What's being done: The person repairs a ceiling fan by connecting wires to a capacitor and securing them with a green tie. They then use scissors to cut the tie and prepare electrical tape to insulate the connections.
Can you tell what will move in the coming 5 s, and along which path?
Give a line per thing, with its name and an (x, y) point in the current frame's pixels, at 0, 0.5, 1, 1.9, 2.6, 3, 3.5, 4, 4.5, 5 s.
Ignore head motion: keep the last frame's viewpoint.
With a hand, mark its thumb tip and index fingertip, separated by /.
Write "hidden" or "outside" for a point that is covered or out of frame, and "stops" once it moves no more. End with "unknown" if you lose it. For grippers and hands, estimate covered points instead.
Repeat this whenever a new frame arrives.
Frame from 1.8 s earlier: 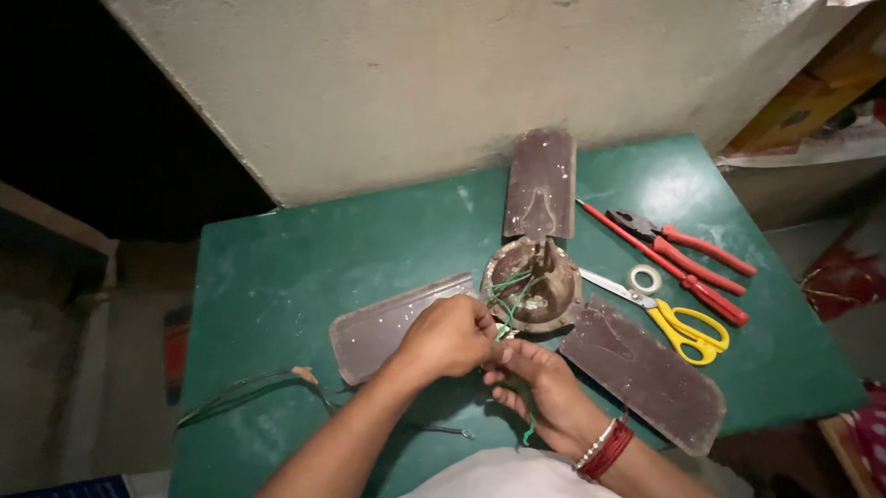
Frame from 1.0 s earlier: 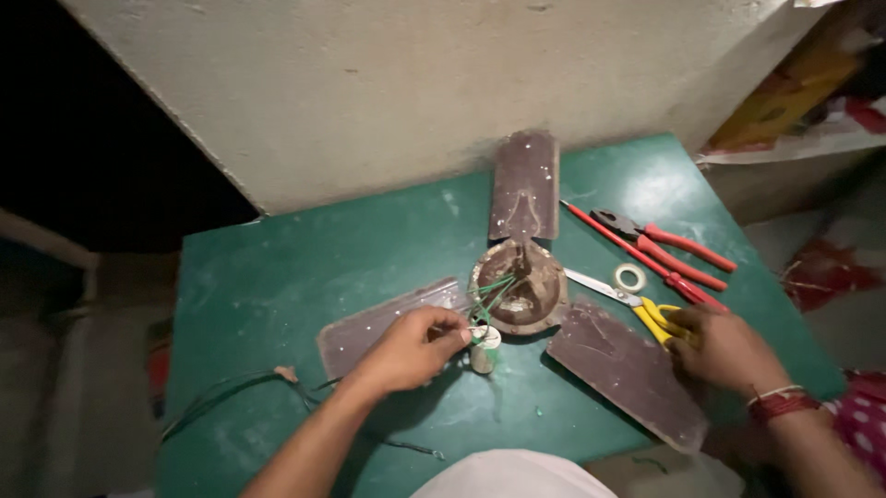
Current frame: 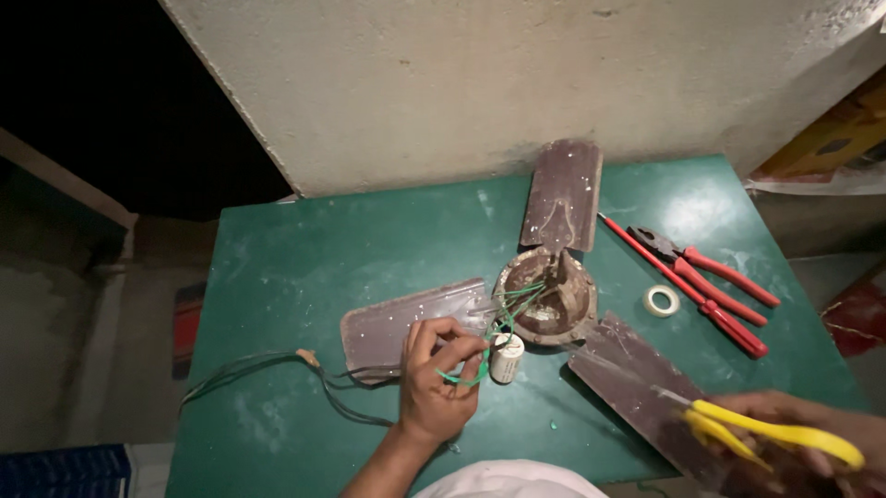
yellow-handled scissors: (699, 411) (583, 382) (559, 381) (544, 377) (695, 335) (678, 342) (702, 350) (717, 344) stops
green tie strip: (468, 378) (492, 396) (496, 408) (489, 404) (423, 349) (515, 368) (718, 417) (762, 366) (839, 376) (827, 406)
left hand: (476, 358)/(482, 343) (486, 373)/(489, 358) (489, 384)/(491, 370) (485, 382)/(488, 373) (438, 375)/(427, 357) (503, 385)/(506, 346) (676, 411)/(675, 396) (689, 361)/(691, 345) (464, 295)/(458, 291) (482, 326)/(472, 337)
right hand: (800, 445)/(711, 412) (666, 364)/(623, 423) (637, 367)/(592, 420) (617, 358)/(576, 412) (718, 392)/(735, 363) (703, 388)/(711, 375) (727, 393)/(719, 379) (745, 390)/(748, 344) (813, 364)/(804, 354) (811, 358)/(812, 343)

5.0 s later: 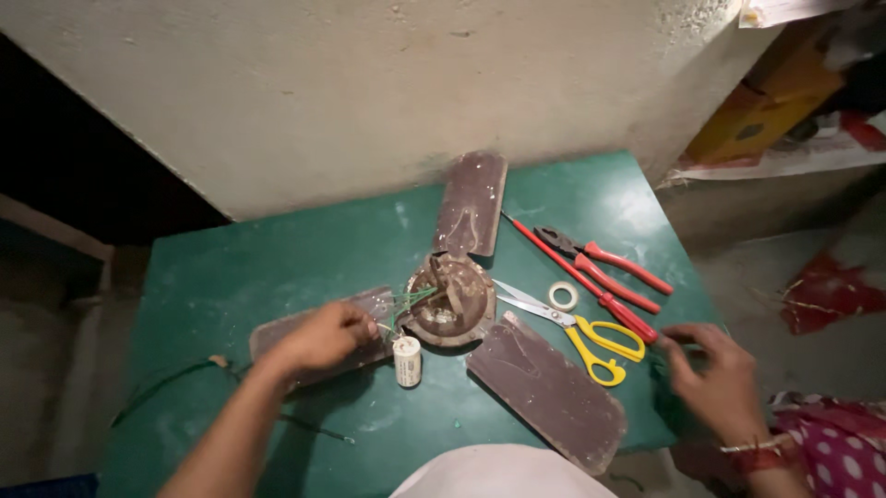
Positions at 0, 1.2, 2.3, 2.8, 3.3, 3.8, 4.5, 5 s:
roll of white tape: (562, 296) (514, 409) (530, 449) (548, 455) (535, 449) (521, 450) (500, 441) (512, 442)
left hand: (375, 330)/(370, 340) (480, 416)/(497, 379) (486, 459)/(494, 452) (486, 476)/(509, 462) (497, 485)/(510, 453) (487, 492)/(487, 433) (484, 473)/(471, 428) (491, 487)/(474, 439)
right hand: (664, 340)/(666, 327) (535, 401)/(514, 419) (532, 455)/(528, 454) (574, 442)/(554, 449) (559, 432)/(532, 441) (551, 461)/(531, 469) (531, 442)/(504, 442) (546, 435)/(513, 424)

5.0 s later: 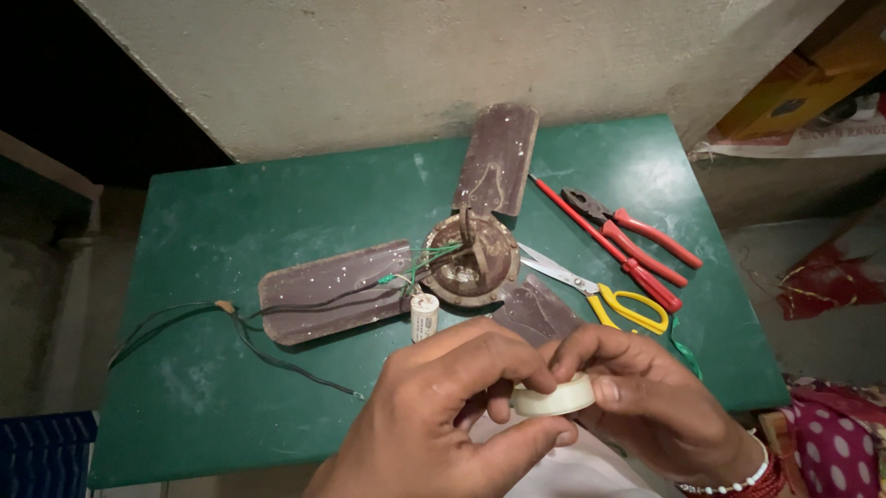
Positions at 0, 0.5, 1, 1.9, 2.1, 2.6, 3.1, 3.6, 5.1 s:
yellow-handled scissors: (597, 292) (597, 292) (597, 292) (597, 292) (597, 292) (597, 292) (597, 292) (597, 292) (627, 290)
roll of white tape: (554, 396) (559, 401) (545, 423) (521, 407) (524, 406) (523, 400) (522, 394) (531, 392) (460, 349)
left hand: (563, 435)/(545, 384) (564, 435)/(551, 383) (572, 453)/(576, 404) (534, 417)/(517, 390) (533, 414)/(513, 387) (518, 388)/(529, 372) (526, 381)/(535, 355) (530, 380)/(540, 354) (423, 281)/(458, 314)
right hand: (606, 388)/(564, 376) (634, 404)/(570, 377) (594, 406)/(552, 392) (559, 458)/(561, 423) (558, 460)/(570, 428) (567, 413)/(619, 396) (573, 405)/(647, 361) (559, 411)/(644, 363) (619, 296)/(616, 273)

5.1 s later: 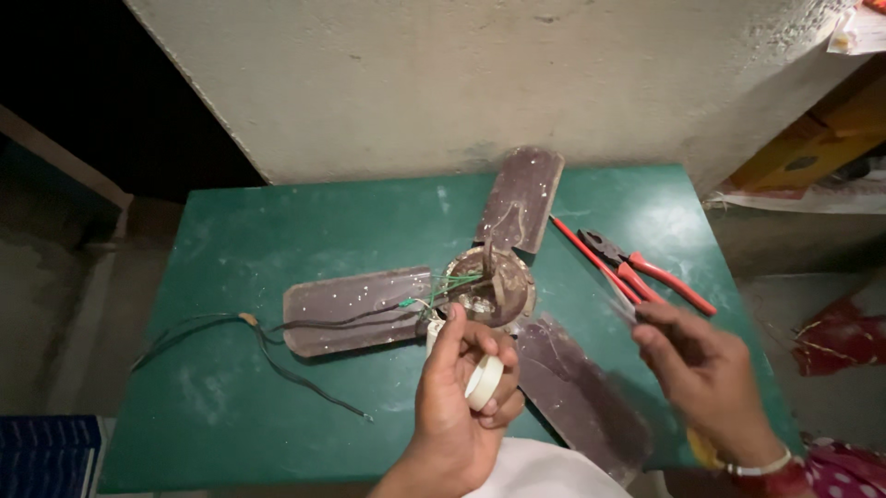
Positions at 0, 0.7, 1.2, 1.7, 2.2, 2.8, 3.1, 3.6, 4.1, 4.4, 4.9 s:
yellow-handled scissors: (648, 332) (573, 402) (577, 399) (577, 394) (580, 392) (574, 396) (587, 388) (571, 382) (567, 379) (561, 382) (567, 377)
left hand: (450, 312)/(482, 346) (435, 315)/(482, 350) (445, 325)/(494, 352) (444, 331)/(493, 351) (443, 337)/(495, 353) (448, 342)/(491, 353) (449, 351)/(496, 358) (468, 353)/(506, 363) (453, 343)/(499, 361) stops
right hand: (639, 338)/(636, 315) (561, 395)/(546, 392) (504, 404)/(524, 387) (503, 402)/(532, 393) (504, 401)/(529, 381) (500, 407)/(516, 382) (494, 420)/(535, 380) (492, 400)/(529, 381) (489, 402)/(518, 373) (484, 399)/(509, 378) (484, 400)/(517, 377)

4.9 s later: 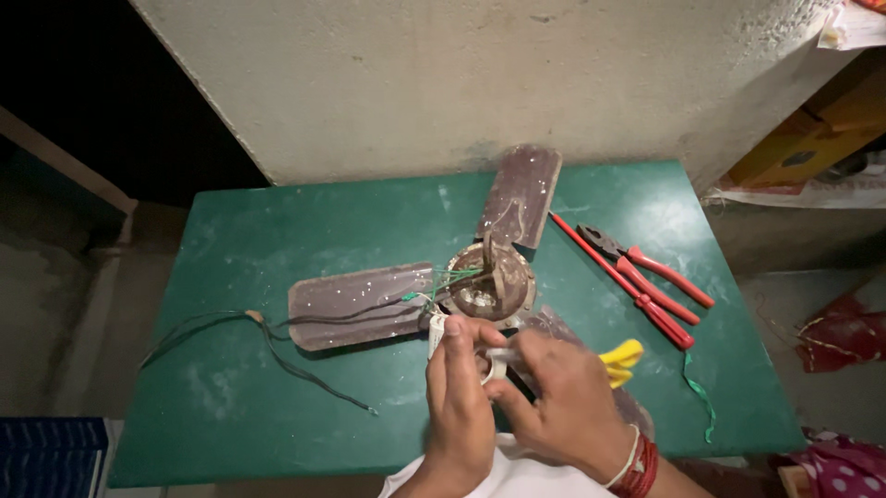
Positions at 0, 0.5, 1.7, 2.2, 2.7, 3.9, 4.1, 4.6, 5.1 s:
yellow-handled scissors: (565, 361) (562, 364) (648, 328) (638, 333) stops
roll of white tape: (491, 365) (490, 356) (508, 366) (509, 356) (519, 361) (515, 365) (516, 368) (520, 367) (549, 389)
left hand: (450, 328)/(494, 345) (450, 324)/(493, 340) (504, 407)/(516, 327) (524, 394)/(514, 319) (529, 401)/(525, 324) (505, 407)/(520, 322) (502, 409)/(521, 324) (503, 409)/(528, 326) (553, 434)/(545, 349)
right hand: (484, 385)/(516, 363) (484, 382)/(512, 363) (585, 311)/(582, 298) (546, 380)/(554, 350) (557, 358)/(550, 357) (586, 380)/(592, 378) (600, 374)/(593, 386) (569, 383)/(587, 375) (565, 383)/(562, 357)

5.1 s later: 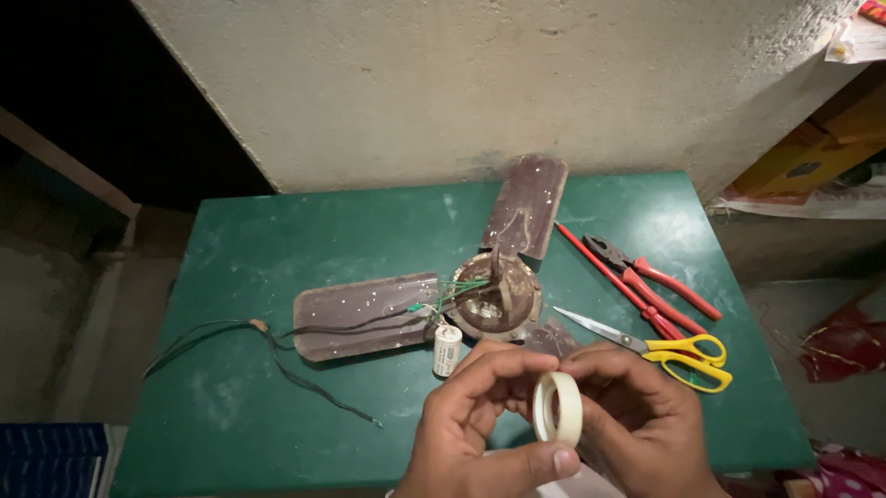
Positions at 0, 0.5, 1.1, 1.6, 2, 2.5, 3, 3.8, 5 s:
roll of white tape: (556, 409) (553, 394) (553, 400) (552, 407) (547, 415) (538, 406) (534, 408) (534, 397) (533, 393)
left hand: (562, 458)/(553, 368) (552, 454)/(546, 384) (550, 439)/(542, 409) (556, 445)/(538, 418) (529, 429)/(529, 426) (516, 410)/(523, 406) (516, 405)/(518, 412) (519, 409)/(518, 408) (521, 418)/(521, 403)
right hand: (572, 402)/(569, 376) (573, 389)/(583, 369) (600, 382)/(587, 369) (592, 388)/(555, 361) (574, 393)/(555, 349) (567, 391)/(564, 337) (559, 393)/(558, 334) (557, 388)/(560, 330) (560, 383)/(560, 328)

